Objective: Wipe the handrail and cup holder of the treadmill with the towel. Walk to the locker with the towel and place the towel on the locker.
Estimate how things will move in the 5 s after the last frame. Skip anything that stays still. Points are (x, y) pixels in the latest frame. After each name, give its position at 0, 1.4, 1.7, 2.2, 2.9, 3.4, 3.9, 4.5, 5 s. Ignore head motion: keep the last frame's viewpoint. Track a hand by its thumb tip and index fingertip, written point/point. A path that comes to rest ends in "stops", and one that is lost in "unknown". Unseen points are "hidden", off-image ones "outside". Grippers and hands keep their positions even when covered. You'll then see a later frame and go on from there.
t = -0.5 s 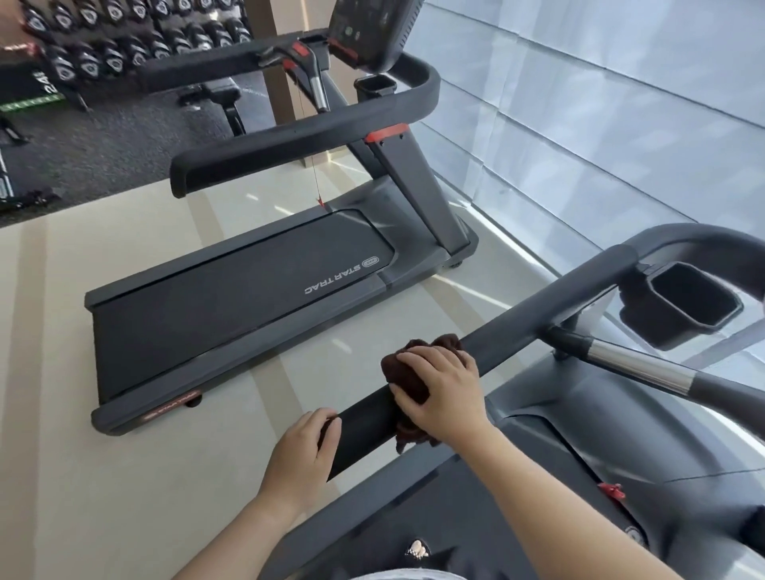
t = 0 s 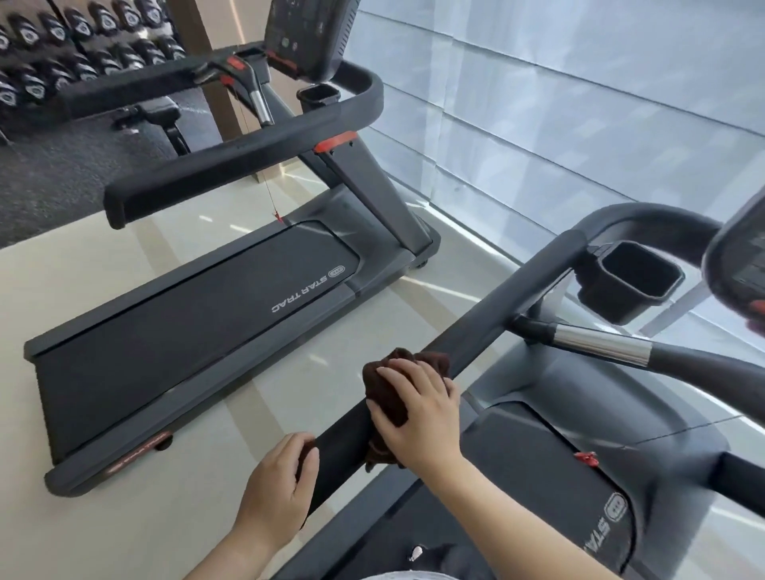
dark brown towel: (400, 397) (300, 476) (298, 535) outside hidden hidden hidden hidden hidden
left hand: (311, 447)/(322, 450) (177, 503)/(187, 509) (211, 501)/(224, 504) outside unknown
right hand: (371, 397)/(379, 368) (261, 467)/(304, 429) (282, 525)/(324, 482) outside unknown

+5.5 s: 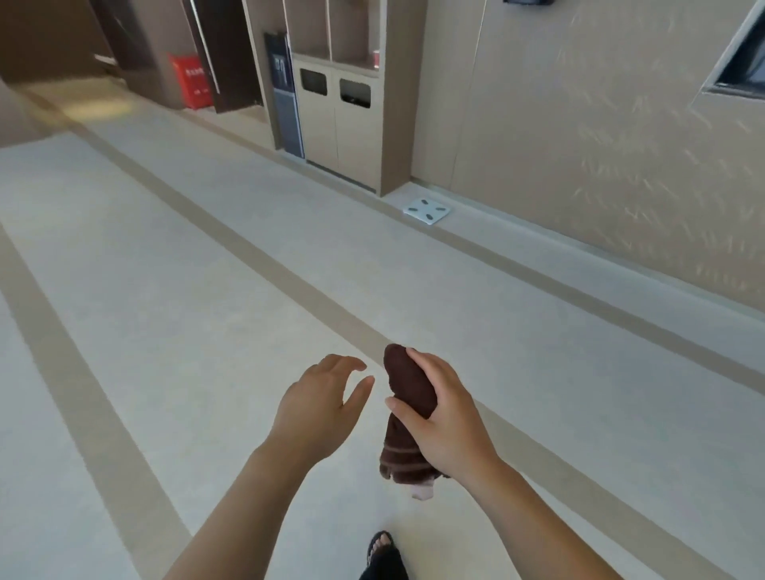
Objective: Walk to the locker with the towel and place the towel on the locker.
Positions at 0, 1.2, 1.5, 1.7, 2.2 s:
dark brown towel: (409, 414) (383, 105) (380, 89) (372, 79) (344, 59)
left hand: (371, 376)/(368, 363) (365, 95)/(363, 101) (364, 84)/(364, 89) (359, 75)/(358, 80) (333, 53)/(332, 57)
right hand: (387, 395)/(403, 345) (377, 100)/(382, 91) (375, 85)/(380, 77) (367, 75)/(372, 69) (340, 55)/(343, 50)

